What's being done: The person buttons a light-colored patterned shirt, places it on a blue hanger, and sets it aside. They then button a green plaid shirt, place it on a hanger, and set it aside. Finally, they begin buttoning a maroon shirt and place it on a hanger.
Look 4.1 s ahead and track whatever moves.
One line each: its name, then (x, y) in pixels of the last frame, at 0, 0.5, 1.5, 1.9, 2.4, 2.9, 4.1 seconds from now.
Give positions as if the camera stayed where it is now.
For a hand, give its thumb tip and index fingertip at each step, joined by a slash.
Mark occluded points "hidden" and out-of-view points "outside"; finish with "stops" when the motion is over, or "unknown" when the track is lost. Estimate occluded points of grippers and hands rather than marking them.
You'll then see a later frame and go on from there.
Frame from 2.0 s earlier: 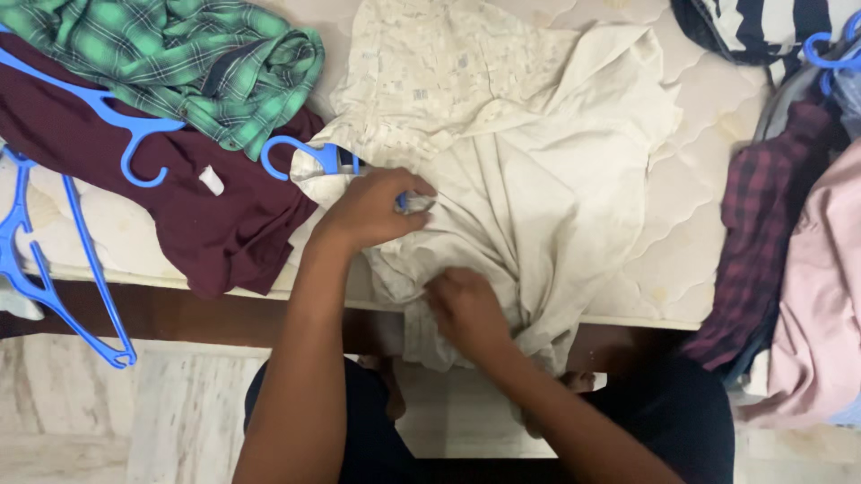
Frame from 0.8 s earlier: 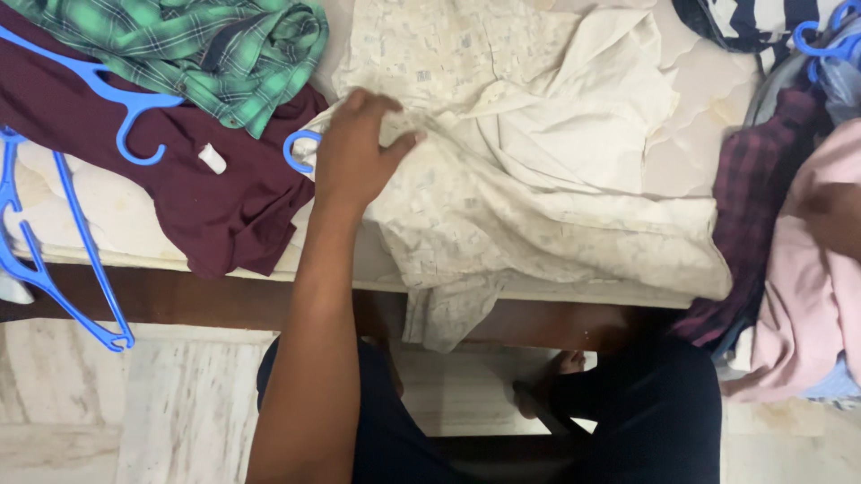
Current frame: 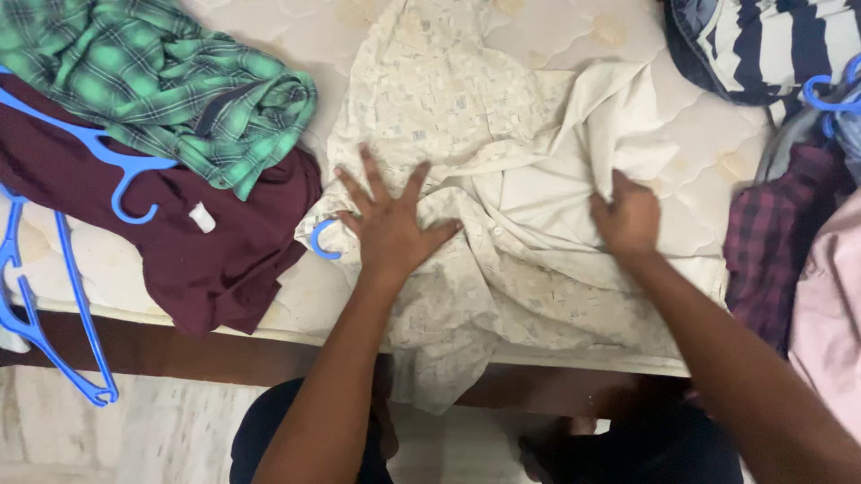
cream patterned shirt: (504, 215) (545, 203) (550, 211) (543, 201) (532, 196) (553, 203) (542, 202)
blue plastic hanger: (323, 231) (337, 175) (302, 206) (370, 193) (352, 180) (302, 207) (355, 187)
left hand: (457, 229)/(424, 169) (425, 203)/(419, 166) (392, 158)/(374, 138) (378, 225)/(372, 189) (429, 195)/(429, 171) (363, 165)/(369, 167) (449, 186)/(442, 175)
right hand: (593, 197)/(601, 179) (791, 119)/(824, 79) (695, 220)/(678, 187) (463, 222)/(459, 213) (443, 222)/(449, 210) (445, 222)/(449, 212) (464, 201)/(461, 191)

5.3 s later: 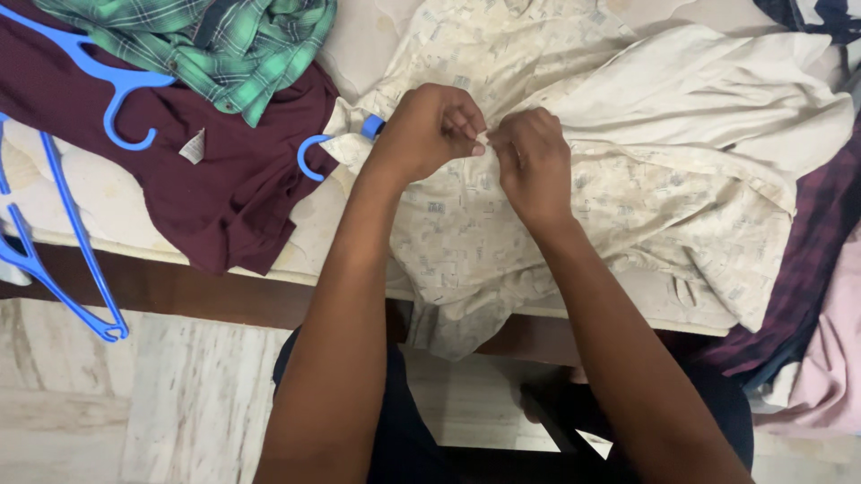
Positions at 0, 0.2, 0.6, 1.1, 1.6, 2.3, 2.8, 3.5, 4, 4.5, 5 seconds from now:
cream patterned shirt: (572, 155) (570, 150) (576, 155) (586, 157) (559, 154) (573, 151) (568, 146) (561, 151) (558, 157) (555, 160) (544, 157)
left hand: (480, 153)/(476, 133) (481, 154)/(476, 139) (481, 141)/(486, 134) (486, 140)/(485, 130) (417, 140)/(428, 143) (520, 124)/(505, 123) (513, 122)/(510, 107) (519, 133)/(533, 129) (536, 159)/(537, 143) (523, 174)/(523, 155) (520, 162)/(494, 155)
right hand: (496, 141)/(495, 138) (495, 143)/(496, 144) (498, 143)/(503, 147) (501, 138)/(499, 130) (504, 154)/(523, 147) (504, 164)/(511, 156) (536, 160)/(534, 151) (551, 151)/(548, 140) (555, 151)/(556, 146) (549, 159)/(550, 152) (532, 191)/(535, 184)

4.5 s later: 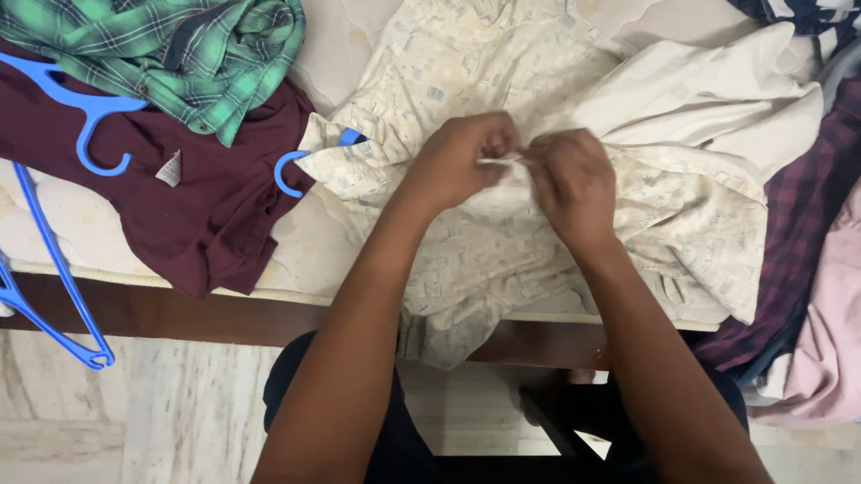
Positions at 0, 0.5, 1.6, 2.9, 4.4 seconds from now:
cream patterned shirt: (538, 161) (528, 158) (537, 160) (529, 161) (560, 166)
left hand: (507, 176)/(505, 157) (504, 163)/(477, 158) (517, 155)/(520, 147) (520, 190)/(521, 180) (554, 180)/(550, 172)
right hand: (532, 160)/(532, 154) (517, 193)/(520, 185) (539, 172)/(535, 161) (542, 190)/(548, 186) (573, 196)/(574, 184)

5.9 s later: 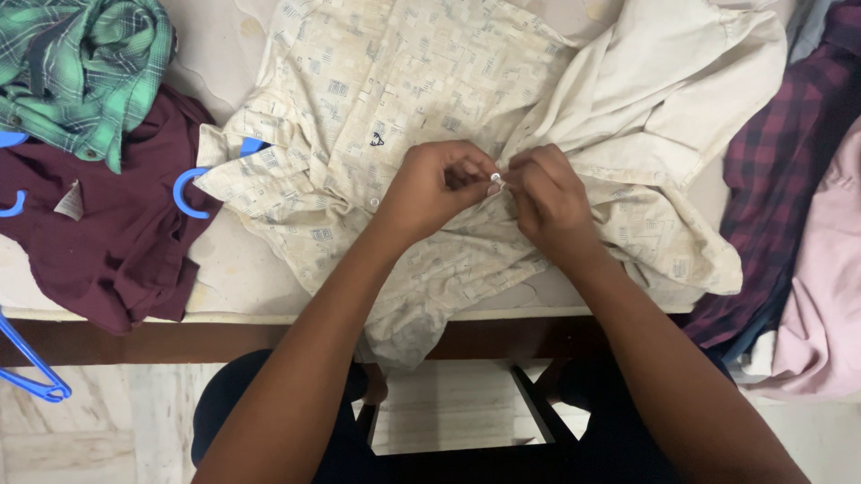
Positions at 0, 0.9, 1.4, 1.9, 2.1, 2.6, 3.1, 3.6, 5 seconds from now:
cream patterned shirt: (484, 155) (467, 161) (468, 162) (467, 157) (465, 159) (465, 167) (466, 165) (467, 162) (445, 162)
left hand: (494, 188)/(495, 176) (441, 222)/(432, 187) (481, 185)/(482, 152) (472, 165)/(464, 155) (478, 165)/(476, 161) (466, 170)/(479, 164) (484, 191)/(484, 182) (489, 188)/(491, 182) (441, 177)/(473, 138)
right hand: (507, 179)/(513, 180) (490, 202)/(497, 190) (487, 202)/(487, 190) (488, 188)/(490, 178) (488, 183)/(491, 173) (495, 182)/(494, 172) (493, 187)/(486, 170) (503, 180)/(503, 183) (483, 206)/(488, 186)

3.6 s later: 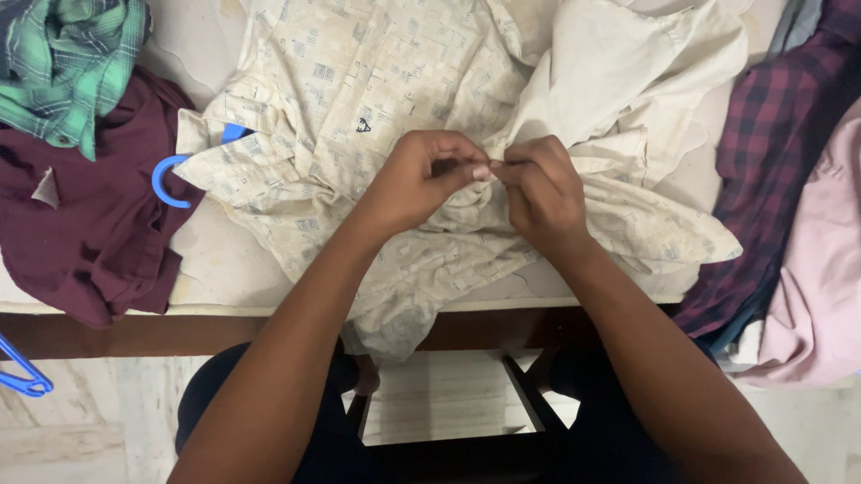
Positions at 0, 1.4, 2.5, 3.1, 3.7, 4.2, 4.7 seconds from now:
cream patterned shirt: (464, 148) (441, 148) (449, 143) (445, 145) (448, 148) (445, 152) (443, 154)
left hand: (487, 175)/(489, 169) (437, 163)/(470, 123) (461, 162)/(456, 85) (452, 153)/(455, 65) (433, 144)/(458, 115) (408, 145)/(412, 116) (449, 138)/(456, 139)
right hand: (502, 167)/(501, 170) (481, 194)/(486, 173) (472, 195)/(472, 182) (482, 181)/(487, 172) (472, 192)/(467, 178) (465, 199)/(469, 187) (464, 203)/(460, 190)

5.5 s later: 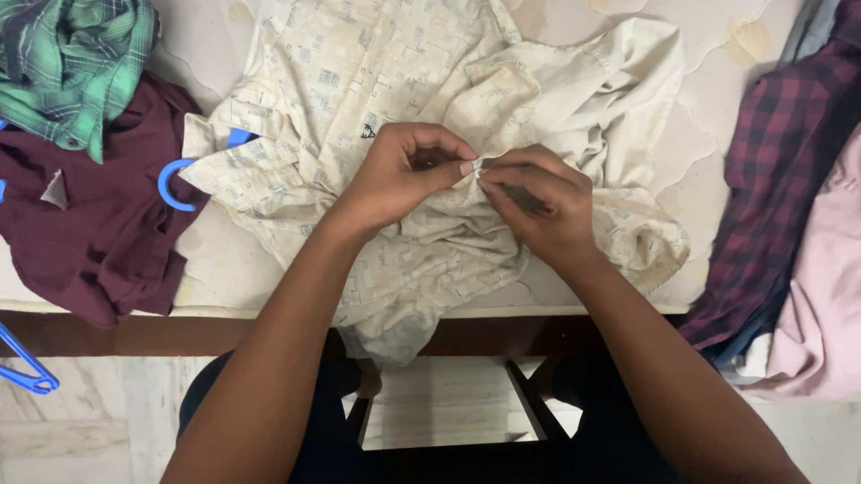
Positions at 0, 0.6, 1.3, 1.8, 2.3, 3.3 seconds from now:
cream patterned shirt: (451, 155) (448, 158) (444, 160) (442, 161) (441, 160) (429, 161)
left hand: (468, 171)/(474, 161) (464, 170)/(478, 161) (488, 197)/(474, 175) (476, 166)/(490, 149) (480, 176)/(482, 166) (219, 105)/(209, 80)
right hand: (484, 184)/(487, 174) (481, 187)/(484, 179) (489, 183)/(487, 172) (499, 174)/(501, 161) (498, 179)/(506, 174) (482, 189)/(491, 163)

